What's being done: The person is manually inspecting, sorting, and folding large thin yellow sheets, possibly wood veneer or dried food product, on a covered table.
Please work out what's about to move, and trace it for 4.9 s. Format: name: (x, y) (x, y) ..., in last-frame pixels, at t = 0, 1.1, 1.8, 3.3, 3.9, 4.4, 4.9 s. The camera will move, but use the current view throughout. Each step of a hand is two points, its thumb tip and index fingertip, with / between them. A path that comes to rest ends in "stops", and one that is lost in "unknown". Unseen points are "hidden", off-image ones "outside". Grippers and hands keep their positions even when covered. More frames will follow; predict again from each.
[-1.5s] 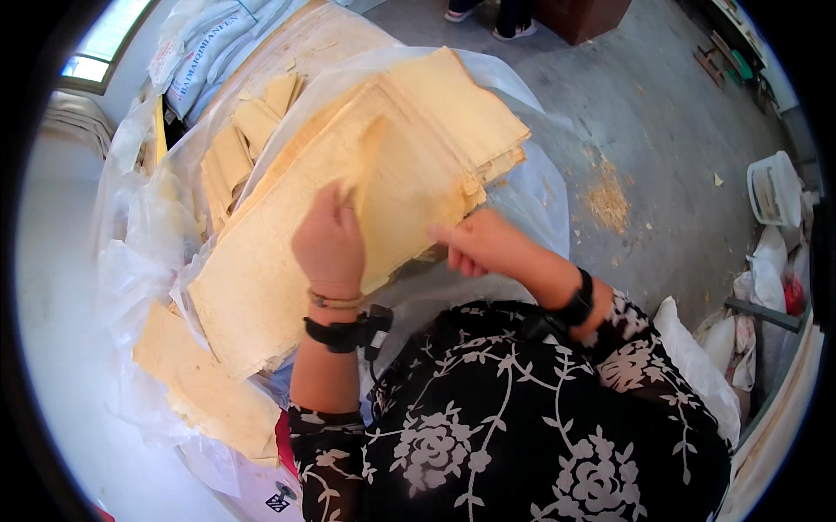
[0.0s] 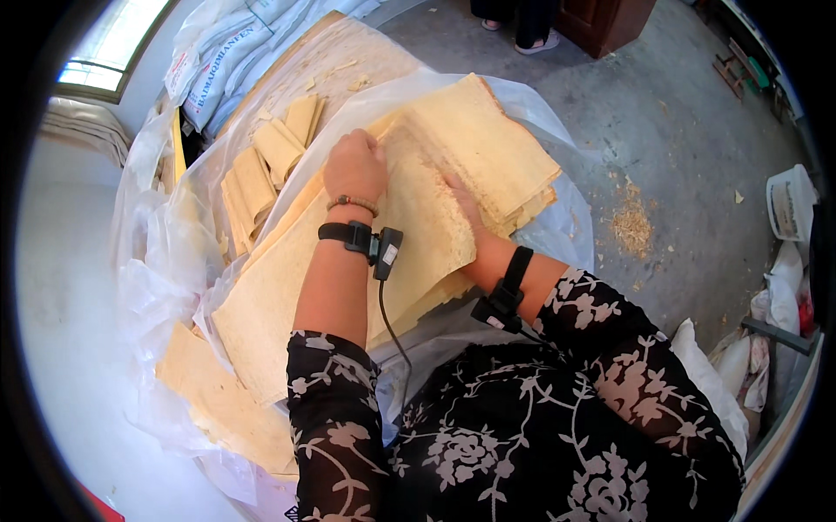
thin yellow sheet: (359, 268) (366, 271) (329, 270) (179, 435) (254, 293) (328, 260) (362, 299)
left hand: (378, 145)/(370, 146) (397, 167)/(382, 165) (408, 334)/(404, 322) (340, 279)/(334, 257) (289, 314)/(267, 303) (251, 333)/(250, 320) (319, 398)/(325, 394)
right hand: (436, 169)/(406, 168) (414, 204)/(407, 182) (441, 296)/(430, 255) (110, 443)/(100, 411) unknown

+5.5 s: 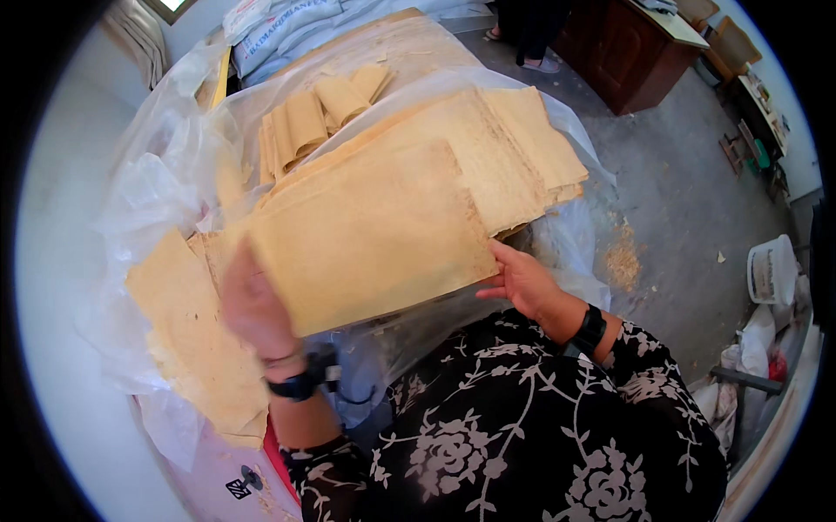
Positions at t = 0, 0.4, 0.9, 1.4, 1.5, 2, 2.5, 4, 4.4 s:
thin yellow sheet: (366, 235) (403, 226) (417, 194) (266, 42) (283, 109) (350, 267) (343, 249) (375, 241) (391, 224)
left hand: (257, 258)/(251, 244) (480, 262)/(474, 227) (347, 300)/(336, 277) (336, 342)/(332, 326) (350, 341)/(345, 321) (348, 349)/(352, 321) (328, 290)/(327, 306) (327, 251)/(297, 235) (374, 245)/(340, 212)
right hand: (495, 239)/(475, 245) (502, 230)/(462, 249) (516, 196)/(506, 193) (374, 126)/(367, 121) (401, 182)/(394, 179) (475, 256)/(460, 258) (405, 198)/(406, 183) (456, 214)/(474, 213) (449, 208)/(467, 206)

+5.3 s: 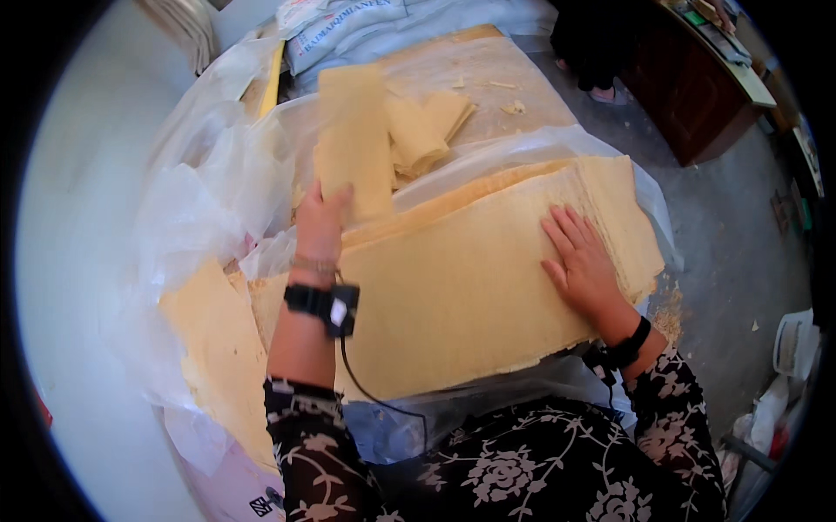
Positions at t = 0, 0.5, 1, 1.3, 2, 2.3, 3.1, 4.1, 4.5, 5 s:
thin yellow sheet: (354, 144) (345, 153) (325, 166) stops
thin yellow sheet with ragged edge: (444, 287) (444, 287) (444, 287) (514, 283) (499, 280) (473, 278) (483, 283) (479, 277) (468, 270) (467, 270)
left hand: (347, 188)/(345, 172) (367, 169)/(347, 159) (548, 336)/(555, 302) (551, 336)/(559, 299) (568, 308)/(568, 303) (543, 280)/(539, 278) (565, 296)/(559, 291) (557, 276)/(556, 269) (543, 280)/(543, 270) (537, 307)/(554, 292)
right hand: (548, 259)/(548, 219) (539, 265)/(541, 225) (639, 302)/(622, 302) (609, 298)/(589, 297) (592, 298)/(577, 303) (591, 295)/(576, 296) (576, 302)/(569, 298) (589, 284)/(574, 286) (588, 332)/(588, 340) (546, 275)/(544, 266)

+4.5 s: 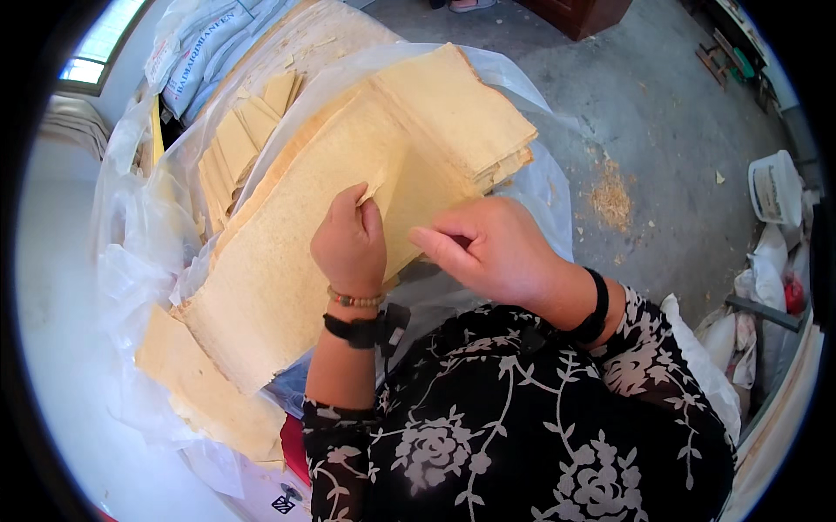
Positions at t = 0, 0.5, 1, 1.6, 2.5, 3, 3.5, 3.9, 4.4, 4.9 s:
thin yellow sheet with ragged edge: (307, 215) (298, 217) (293, 228) (309, 258) (296, 254) (282, 262) (261, 285) (261, 283) (236, 293) (216, 282)
left hand: (360, 196)/(356, 187) (350, 224)/(352, 203) (312, 252)/(306, 227) (435, 322)/(434, 309) (439, 258)/(400, 226) (434, 246)/(397, 221) (348, 210)/(354, 192) (371, 212)/(364, 193) (350, 214)/(330, 195) (306, 266)/(275, 252)
right hand: (424, 230)/(443, 240) (385, 190)/(385, 182) (367, 169)/(370, 155) (359, 262)/(361, 262) (345, 211)/(372, 201) (294, 204)/(307, 197) (274, 293)/(279, 263) (282, 289)/(280, 258) (189, 325)/(186, 307) (120, 199)/(127, 184)

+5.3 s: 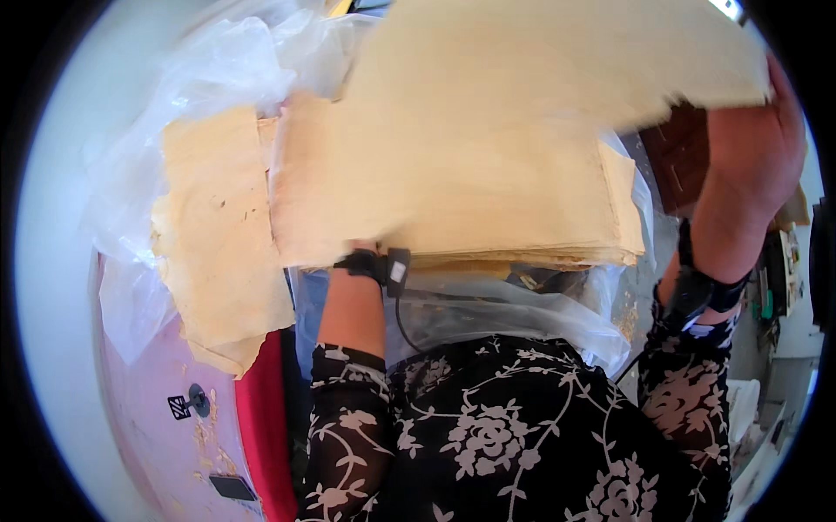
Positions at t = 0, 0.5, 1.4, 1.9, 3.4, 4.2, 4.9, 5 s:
thin yellow sheet with ragged edge: (483, 98) (499, 153) (439, 193) (458, 179) (193, 238) (190, 319) (312, 299) (421, 174)
left hand: (408, 183)/(387, 166) (323, 164)/(336, 159) (306, 259)/(305, 266) (286, 220)/(284, 213) (134, 307)/(134, 293) (109, 375)/(96, 361) (130, 329)/(128, 318) (63, 305)/(68, 293)

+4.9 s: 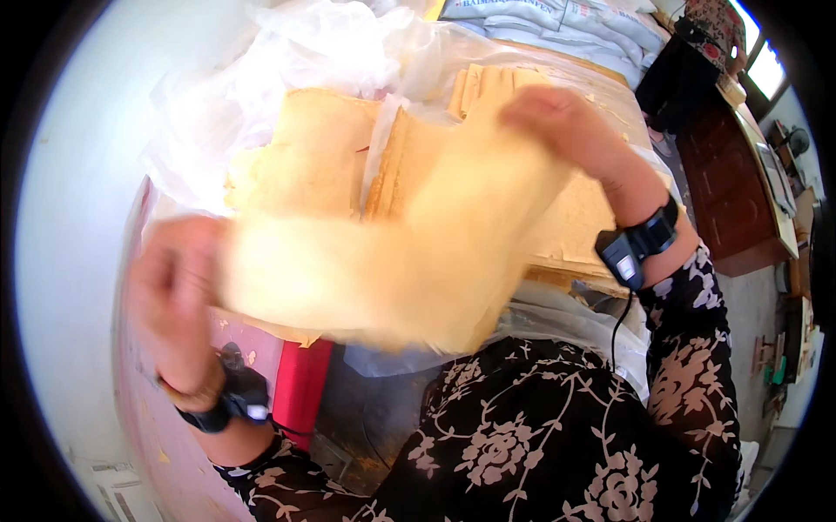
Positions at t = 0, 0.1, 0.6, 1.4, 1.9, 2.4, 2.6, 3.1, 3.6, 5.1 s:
thin yellow sheet with ragged edge: (425, 261) (527, 178) (612, 119) (537, 197) (528, 199) (528, 199) (528, 199) hidden hidden hidden
torn yellow sheet piece: hidden (271, 221) (293, 225) (300, 220) stops
thin yellow sheet: (568, 222) (568, 222) (568, 222) (568, 222) (568, 222) (532, 200) (558, 199) (592, 179) (609, 209) (585, 211)
left hand: (214, 238)/(214, 227) (120, 203)/(130, 195) (215, 205)/(212, 200) (496, 242)/(504, 220) (370, 203)/(353, 188) (375, 227)/(365, 229) (382, 221)/(369, 220) (602, 236)/(605, 221) (550, 227)/(552, 193) (482, 191)/(477, 181)
right hand: (508, 116)/(505, 124) (603, 66)/(583, 66) (622, 130)/(623, 122) (547, 218)/(539, 197) (546, 237)/(543, 203) (544, 234)/(542, 202) (542, 235)/(542, 204) (531, 243)/(533, 218) (597, 224)/(577, 215) (595, 321)/(588, 313)

